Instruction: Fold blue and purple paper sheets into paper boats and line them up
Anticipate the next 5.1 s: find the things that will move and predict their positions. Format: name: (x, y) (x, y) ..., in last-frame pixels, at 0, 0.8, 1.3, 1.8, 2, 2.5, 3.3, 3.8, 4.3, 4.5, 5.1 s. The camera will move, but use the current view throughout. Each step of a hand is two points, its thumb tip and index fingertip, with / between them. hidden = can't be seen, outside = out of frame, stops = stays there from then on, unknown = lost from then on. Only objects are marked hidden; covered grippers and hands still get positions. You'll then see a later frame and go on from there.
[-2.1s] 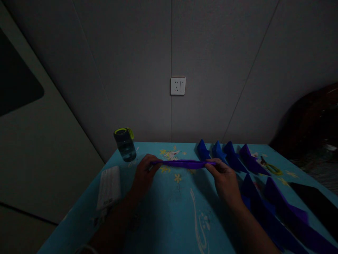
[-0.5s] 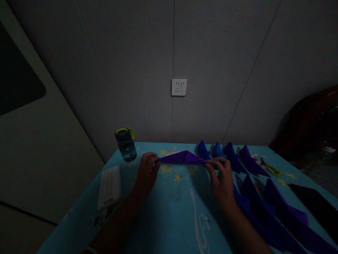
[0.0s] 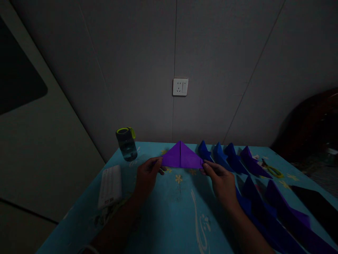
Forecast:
purple origami paper boat: (181, 157) (184, 157) (176, 156) (179, 166) (180, 164) (180, 165) (186, 172) (186, 177) (176, 177) (180, 173) (185, 172)
left hand: (162, 160)/(163, 160) (172, 171)/(174, 165) (171, 167)/(168, 159) (170, 173)/(174, 163) (171, 178)/(175, 162) (175, 182)/(176, 163) (174, 179)/(177, 166) (173, 171)/(173, 162) (167, 164)/(170, 161) (170, 166)/(171, 159) (178, 180)/(176, 160)
right hand: (204, 164)/(203, 162) (197, 174)/(195, 170) (183, 186)/(174, 176) (193, 174)/(189, 165) (195, 174)/(191, 164) (194, 177)/(192, 163) (200, 172)/(197, 174) (199, 167)/(204, 162) (190, 176)/(186, 170) (194, 173)/(189, 169) (196, 171)/(196, 157)

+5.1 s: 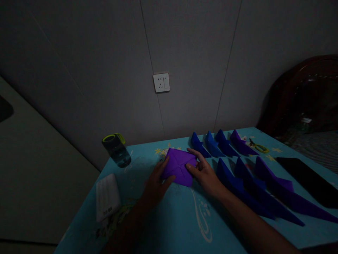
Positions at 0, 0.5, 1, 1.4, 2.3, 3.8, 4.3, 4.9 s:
purple origami paper boat: (178, 167) (179, 165) (181, 172) (182, 181) (181, 189) (184, 184) (184, 186) (177, 183)
left hand: (173, 176)/(168, 157) (174, 177)/(170, 159) (178, 179)/(178, 190) (177, 178)/(173, 187) (178, 186)/(175, 193) (184, 190)/(177, 183) (182, 186)/(173, 186) (175, 180)/(173, 180)
right hand: (187, 164)/(187, 150) (186, 165)/(182, 160) (186, 164)/(186, 172) (186, 163)/(187, 173) (186, 167)/(192, 179) (181, 172)/(184, 182) (183, 168)/(180, 180) (181, 188)/(170, 176)

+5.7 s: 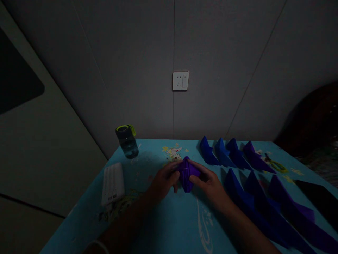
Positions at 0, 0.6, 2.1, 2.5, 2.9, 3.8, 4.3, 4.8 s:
purple origami paper boat: (186, 174) (187, 194) (193, 169) (198, 168) (190, 172) (192, 189) (192, 194) (192, 196)
left hand: (181, 173)/(180, 161) (187, 194)/(179, 198) (181, 179)/(182, 178) (186, 194)/(195, 176) (189, 191)/(191, 183) (190, 187)/(190, 194) (191, 192)/(187, 200) (190, 193)/(181, 201)
right hand: (189, 177)/(187, 161) (184, 182)/(189, 191) (200, 170)/(200, 167) (204, 168)/(203, 162) (190, 179)/(192, 168) (199, 168)/(192, 172) (204, 163)/(193, 169) (211, 158)/(198, 163)

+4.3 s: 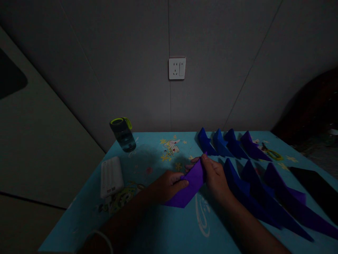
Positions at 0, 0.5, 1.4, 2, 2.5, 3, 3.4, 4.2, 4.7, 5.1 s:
purple origami paper boat: (190, 183) (190, 186) (175, 161) (184, 173) (188, 178) (189, 180) (176, 173) (186, 169) (182, 165) (181, 166)
left hand: (189, 182)/(185, 189) (188, 183)/(179, 191) (174, 158)/(174, 169) (181, 168)/(182, 177) (185, 174)/(183, 186) (181, 168)/(191, 176) (180, 163)/(179, 157) (183, 165)/(186, 162) (178, 164)/(181, 161) (177, 165)/(181, 162)
right hand: (202, 154)/(191, 160) (209, 149)/(196, 154) (174, 183)/(179, 196) (187, 170)/(192, 195) (196, 162)/(199, 185) (205, 154)/(201, 174) (192, 159)/(186, 159) (187, 166)/(183, 159) (186, 165)/(183, 167) (186, 167)/(182, 167)

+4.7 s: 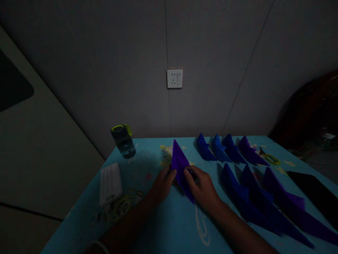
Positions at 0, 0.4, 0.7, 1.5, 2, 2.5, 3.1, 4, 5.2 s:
purple origami paper boat: (181, 171) (180, 172) (178, 175) (170, 172) (174, 165) (211, 190) (211, 186) stops
left hand: (177, 169)/(180, 167) (176, 171)/(180, 167) (175, 169)/(177, 168) (167, 164)/(170, 163) (169, 165)/(169, 159) (179, 172)/(183, 172) (180, 173)/(182, 174) (175, 194)/(177, 191) (167, 210)/(171, 204)
right hand: (185, 171)/(182, 172) (185, 172)/(181, 173) (183, 173)/(176, 178) (174, 188)/(172, 174) (176, 185)/(174, 183) (221, 217)/(214, 217) (224, 214)/(220, 203) (236, 235)/(225, 234) unknown

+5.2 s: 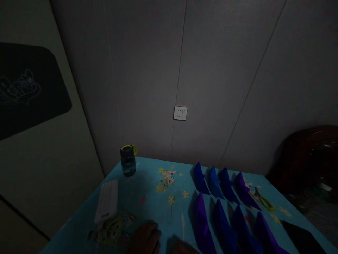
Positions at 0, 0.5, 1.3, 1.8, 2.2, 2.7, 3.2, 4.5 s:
purple origami paper boat: (203, 224) (203, 224) (200, 217) (175, 191) (170, 206) (173, 212) (176, 211) (169, 210)
left hand: (155, 241)/(160, 235) (169, 225)/(175, 221) (183, 209)/(188, 206) (171, 193)/(171, 182) (170, 192)/(170, 184) (171, 200)/(171, 191) (173, 201)/(173, 191) (167, 190)/(166, 184)

